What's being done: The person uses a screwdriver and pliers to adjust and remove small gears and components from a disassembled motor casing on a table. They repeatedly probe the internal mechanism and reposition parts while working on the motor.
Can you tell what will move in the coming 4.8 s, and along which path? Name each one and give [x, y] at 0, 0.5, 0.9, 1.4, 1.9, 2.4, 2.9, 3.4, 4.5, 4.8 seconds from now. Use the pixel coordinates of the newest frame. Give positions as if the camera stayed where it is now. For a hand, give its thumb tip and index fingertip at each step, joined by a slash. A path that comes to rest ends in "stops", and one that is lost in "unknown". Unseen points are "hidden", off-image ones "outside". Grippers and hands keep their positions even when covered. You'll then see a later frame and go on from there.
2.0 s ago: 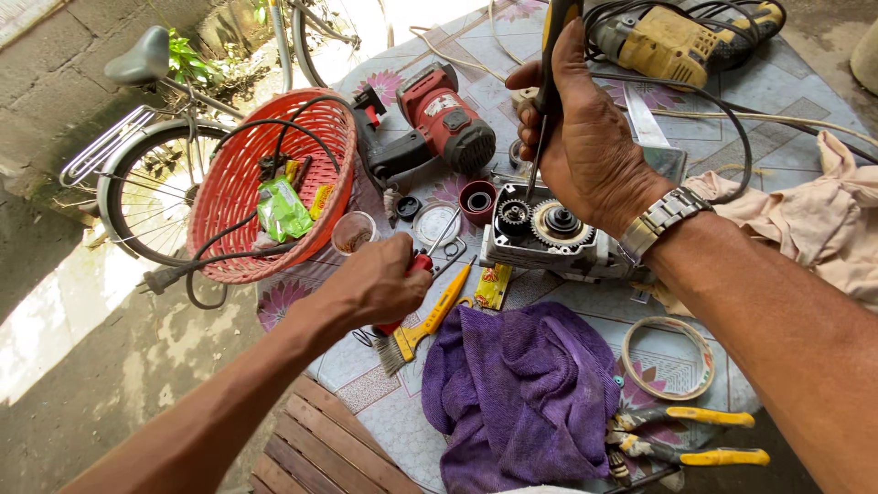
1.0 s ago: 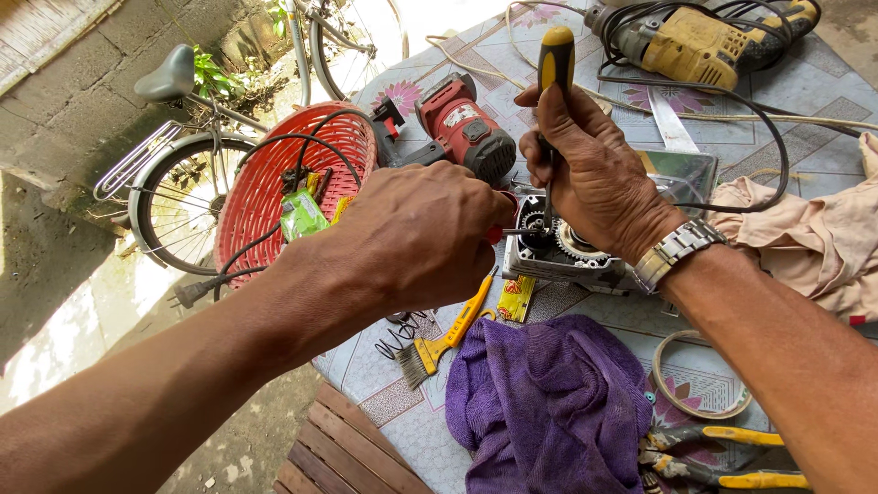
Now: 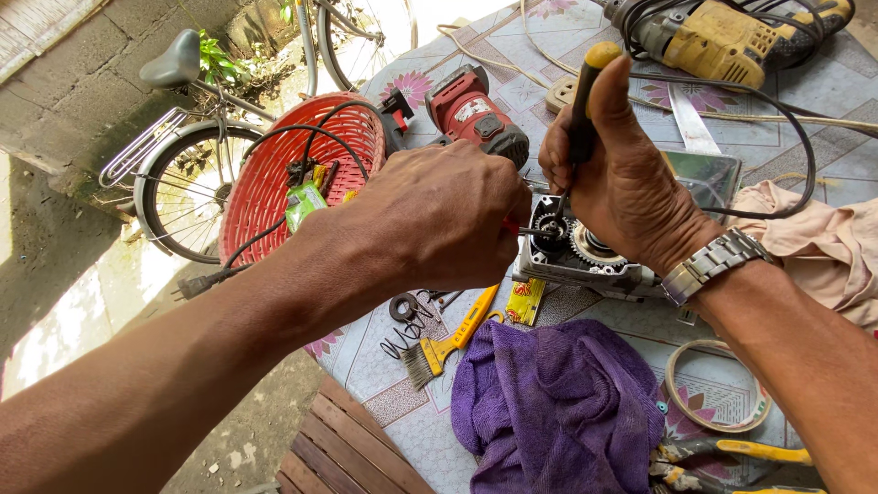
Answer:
black and yellow screwdriver: [580, 137] [570, 136] [549, 142] [547, 134] [541, 141] [585, 102] [605, 156] [620, 229] [454, 232] [440, 225]
red-handled screwdriver: [505, 226] [492, 233] [488, 247] [501, 261] [493, 240] [460, 274] [450, 295] [466, 306] [454, 318] [454, 318]
left hand: [489, 235]/[487, 244] [480, 238]/[503, 240] [475, 261]/[487, 261] [495, 282]/[490, 285] [486, 254]/[511, 245] [469, 273]/[477, 265] [458, 296]/[443, 296] [470, 312]/[451, 310] [447, 227]/[433, 252] [444, 214]/[438, 219]
right hand: [632, 79]/[573, 144] [618, 74]/[568, 143] [576, 72]/[553, 157] [573, 75]/[555, 153] [562, 86]/[547, 165] [609, 40]/[574, 110] [580, 183]/[567, 148] [626, 247]/[595, 222] [558, 273]/[599, 199] [538, 268]/[579, 206]

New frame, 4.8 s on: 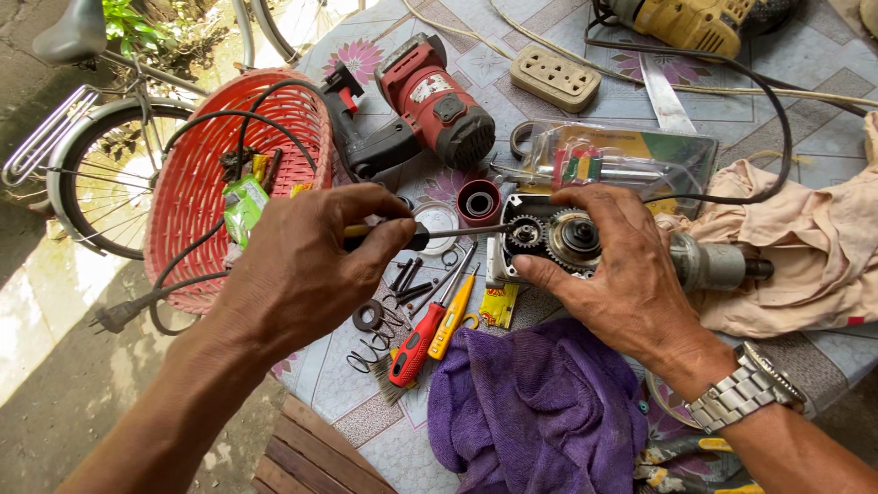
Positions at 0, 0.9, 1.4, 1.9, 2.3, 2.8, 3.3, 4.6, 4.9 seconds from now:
black and yellow screwdriver: [409, 236] [455, 214] [443, 226] [432, 224] [456, 219] [434, 227] [433, 216] [448, 269] [475, 267]
slim yellow craft knife: [453, 314] [453, 314] [453, 314] [453, 314] [453, 314] [453, 314] [453, 314] [453, 314] [480, 294]
left hand: [412, 225]/[406, 226] [465, 182]/[426, 214] [443, 189]/[427, 204] [460, 222]/[463, 218] [470, 211]/[472, 203] [452, 224]/[465, 217] [428, 206]/[428, 222] [461, 295]/[442, 278] [476, 286]/[462, 273]
right hand: [521, 272]/[563, 199] [528, 266]/[548, 227] [526, 268]/[547, 229] [525, 267]/[548, 230] [529, 266]/[549, 232] [518, 270]/[548, 234] [517, 267]/[548, 232] [589, 218]/[617, 177] [600, 221]/[621, 186]

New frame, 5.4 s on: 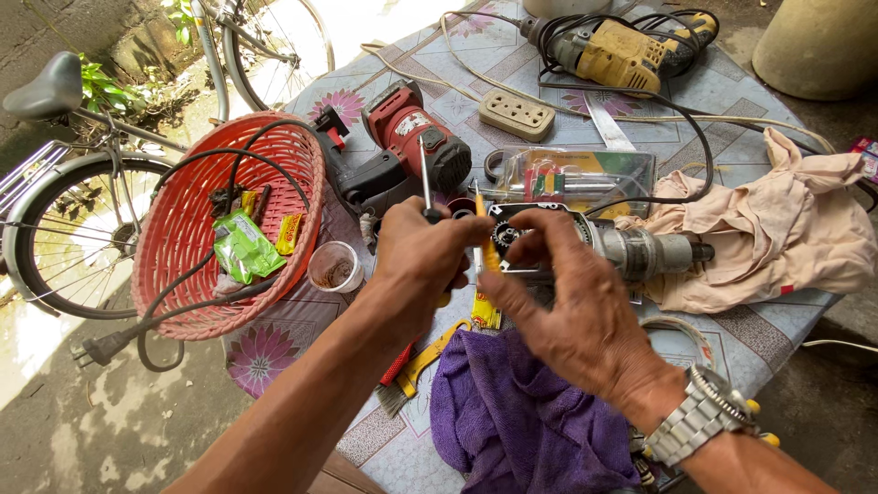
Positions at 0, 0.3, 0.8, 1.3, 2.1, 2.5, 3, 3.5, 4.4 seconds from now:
black and yellow screwdriver: [432, 217] [451, 212] [468, 215] [413, 194] [402, 205] [416, 201] [419, 205] [420, 208] [500, 220]
slim yellow craft knife: [487, 240] [512, 231] [550, 223] [574, 235] [535, 224] [521, 217] [507, 213] [495, 216] [549, 172]
left hand: [483, 228]/[458, 234] [506, 196]/[497, 219] [528, 211]/[516, 223] [435, 201]/[447, 188] [419, 204]/[434, 205] [434, 202]/[449, 210] [435, 208]/[459, 214] [432, 207]/[458, 211] [535, 223]/[522, 232]
right hand: [485, 286]/[517, 231] [492, 268]/[514, 215] [528, 232]/[534, 214] [552, 260]/[564, 250] [545, 257]/[541, 243] [533, 250]/[542, 247] [527, 249]/[527, 245] [537, 261]/[521, 251] [564, 200]/[562, 195]

